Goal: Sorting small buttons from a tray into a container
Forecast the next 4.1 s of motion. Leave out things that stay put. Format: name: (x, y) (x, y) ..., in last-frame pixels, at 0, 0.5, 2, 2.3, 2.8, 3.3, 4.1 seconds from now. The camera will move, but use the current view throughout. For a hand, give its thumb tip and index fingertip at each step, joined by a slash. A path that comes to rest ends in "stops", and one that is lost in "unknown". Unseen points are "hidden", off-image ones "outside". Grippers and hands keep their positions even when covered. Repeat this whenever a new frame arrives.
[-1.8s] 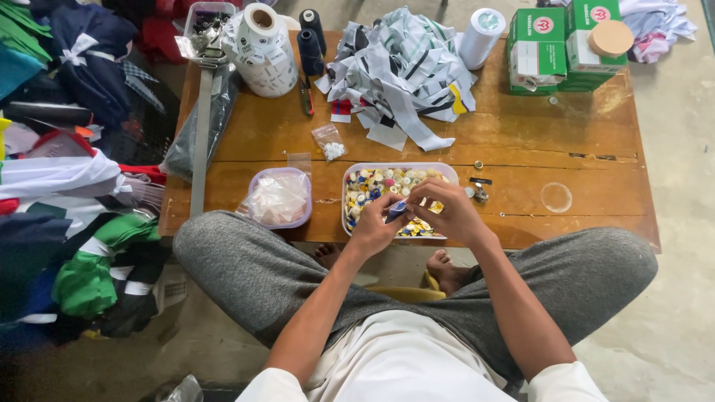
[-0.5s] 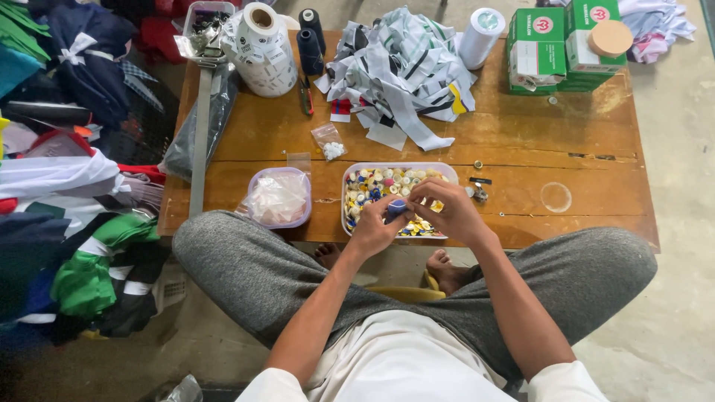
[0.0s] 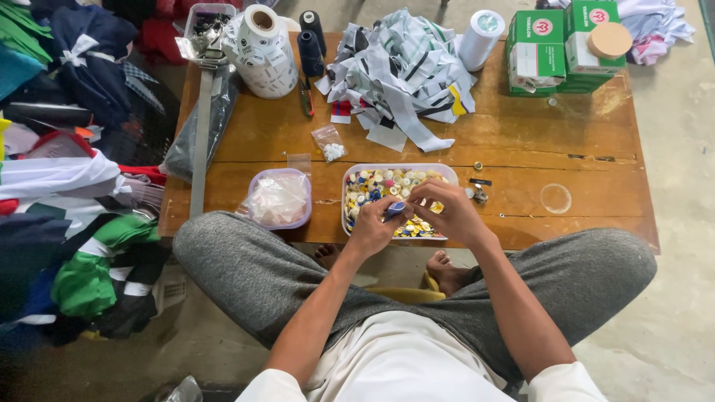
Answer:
small clear plastic bag of blue buttons: (394, 209) (397, 208) (387, 206) (385, 205) (383, 202) stops
left hand: (413, 214)/(412, 214) (415, 215)/(409, 198) (406, 203)/(400, 202) (406, 202)/(399, 201) (402, 197)/(396, 195) stops
right hand: (409, 207)/(407, 202) (413, 197)/(411, 188) (419, 197)/(413, 191) (424, 186)/(417, 178) (434, 187)/(423, 166) (419, 194)/(413, 181) (411, 189)/(412, 184)

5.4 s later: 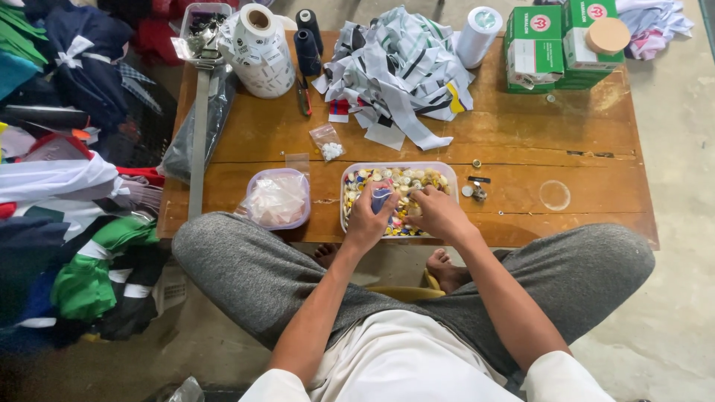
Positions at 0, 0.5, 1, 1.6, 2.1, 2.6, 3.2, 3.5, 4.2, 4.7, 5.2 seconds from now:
small clear plastic bag of blue buttons: (380, 199) (378, 197) (379, 197) (378, 197) (377, 197) (383, 193) (370, 190) (372, 191) (393, 207) (394, 203) (388, 198)
left hand: (397, 194)/(391, 192) (396, 195)/(391, 193) (397, 194)/(391, 192) (395, 192)/(391, 191) (393, 193)/(388, 191) (395, 204)/(387, 178) (383, 192)/(374, 174) (385, 192)/(377, 174) (414, 210)/(400, 201) (413, 215)/(403, 191) (404, 206)/(393, 192)
right hand: (407, 220)/(413, 200) (414, 196)/(410, 185) (411, 192)/(411, 186) (427, 168)/(415, 164) (423, 180)/(414, 169) (418, 183)/(411, 171) (405, 212)/(401, 206) (398, 215)/(397, 208) (404, 199)/(402, 191) (407, 198)/(404, 191) (417, 183)/(411, 173)

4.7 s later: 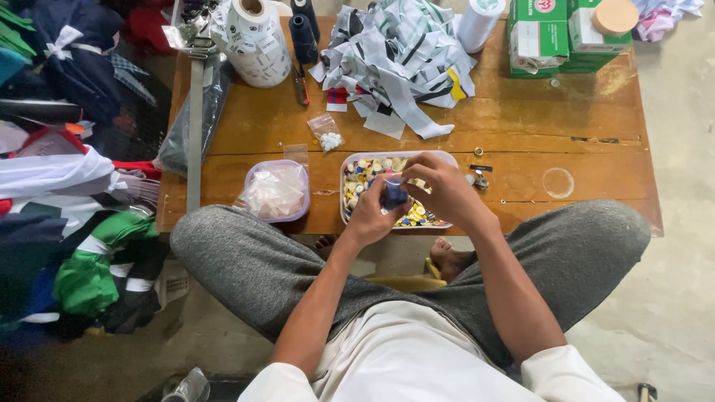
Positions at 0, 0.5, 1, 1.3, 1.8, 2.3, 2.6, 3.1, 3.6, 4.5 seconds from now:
small clear plastic bag of blue buttons: (393, 193) (387, 188) (382, 184) (374, 185) (372, 184) (377, 188) (381, 190) (383, 192) (391, 198) (380, 183)
left hand: (413, 205)/(402, 181) (404, 196)/(393, 182) (400, 189)/(389, 181) (393, 183)/(383, 169) (392, 180)/(382, 168) (397, 188)/(383, 175) (401, 188)/(393, 182) (401, 187)/(397, 182) (411, 201)/(403, 191) (395, 186)/(390, 171)
right hand: (406, 188)/(403, 181) (416, 172)/(410, 163) (395, 205)/(400, 196) (409, 181)/(401, 170) (410, 180)/(403, 162) (414, 190)/(411, 182) (415, 184)/(410, 176) (418, 173)/(414, 161) (405, 187)/(401, 178) (402, 199)/(396, 192)

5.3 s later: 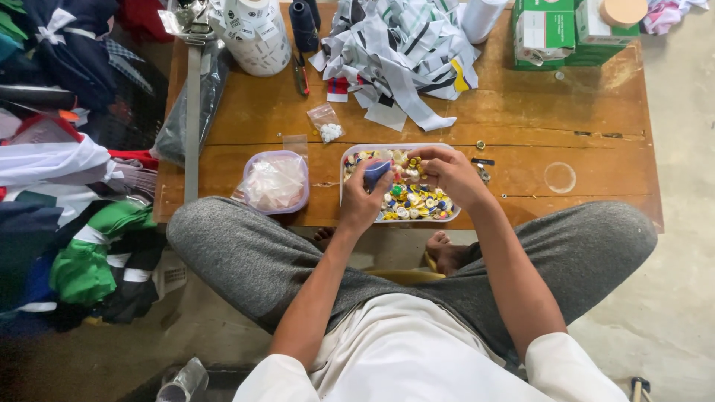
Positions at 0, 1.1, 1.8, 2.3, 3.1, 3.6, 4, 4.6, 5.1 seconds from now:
small clear plastic bag of blue buttons: (377, 174) (367, 173) (375, 179) (394, 188) (396, 183) (383, 176) (387, 177) (386, 181) (381, 180)
left hand: (391, 175)/(385, 166) (379, 166)/(374, 161) (392, 171)/(384, 169) (409, 190)/(405, 183) (409, 196)/(400, 173) (400, 182)/(393, 164) (401, 184)/(395, 171) (405, 184)/(396, 179) (401, 180)/(398, 177)
right hand: (421, 165)/(408, 154) (406, 187)/(401, 180) (406, 175)/(404, 169) (401, 175)/(402, 169) (410, 169)/(408, 154) (408, 201)/(404, 183) (411, 200)/(409, 192) (415, 196)/(412, 192) (417, 195)/(413, 193)

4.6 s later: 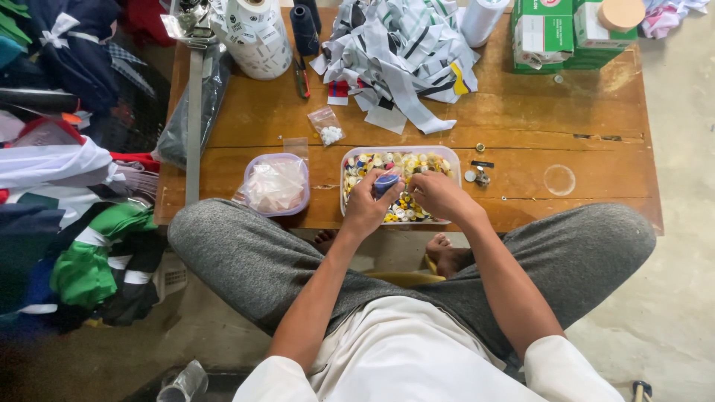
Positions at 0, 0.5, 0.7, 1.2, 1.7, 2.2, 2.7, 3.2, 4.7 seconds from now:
left hand: (404, 186)/(395, 181) (401, 182)/(397, 179) (400, 182)/(396, 180) (400, 181)/(396, 180) (400, 181)/(396, 179) (401, 192)/(391, 165) (396, 183)/(386, 164) (389, 175)/(384, 165) (388, 174)/(382, 172)
right hand: (414, 198)/(412, 194) (416, 197)/(412, 195) (416, 197)/(412, 195) (416, 198)/(413, 196) (415, 197)/(414, 195) (418, 186)/(415, 181) (419, 180)/(413, 177) (430, 169)/(415, 162) (410, 188)/(405, 181)

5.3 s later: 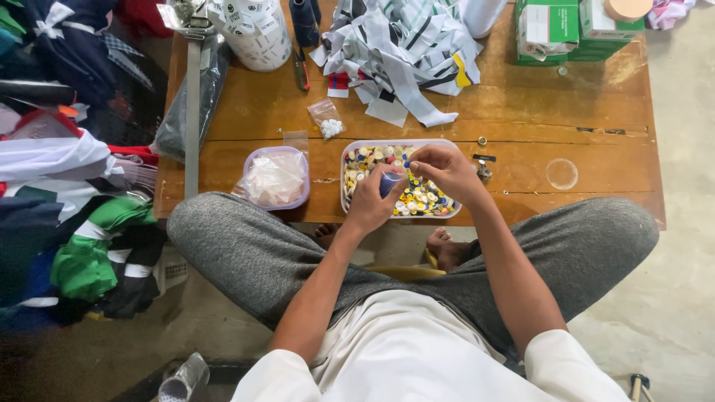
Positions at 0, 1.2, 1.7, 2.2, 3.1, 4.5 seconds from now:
left hand: (409, 181)/(401, 174) (410, 189)/(404, 177) (417, 199)/(410, 174) (414, 196)/(406, 179) (413, 192)/(403, 183) (410, 182)/(396, 170)
right hand: (410, 167)/(408, 161) (403, 184)/(398, 170) (409, 182)/(402, 169) (408, 185)/(401, 169) (410, 178)/(403, 166) (419, 184)/(414, 172)

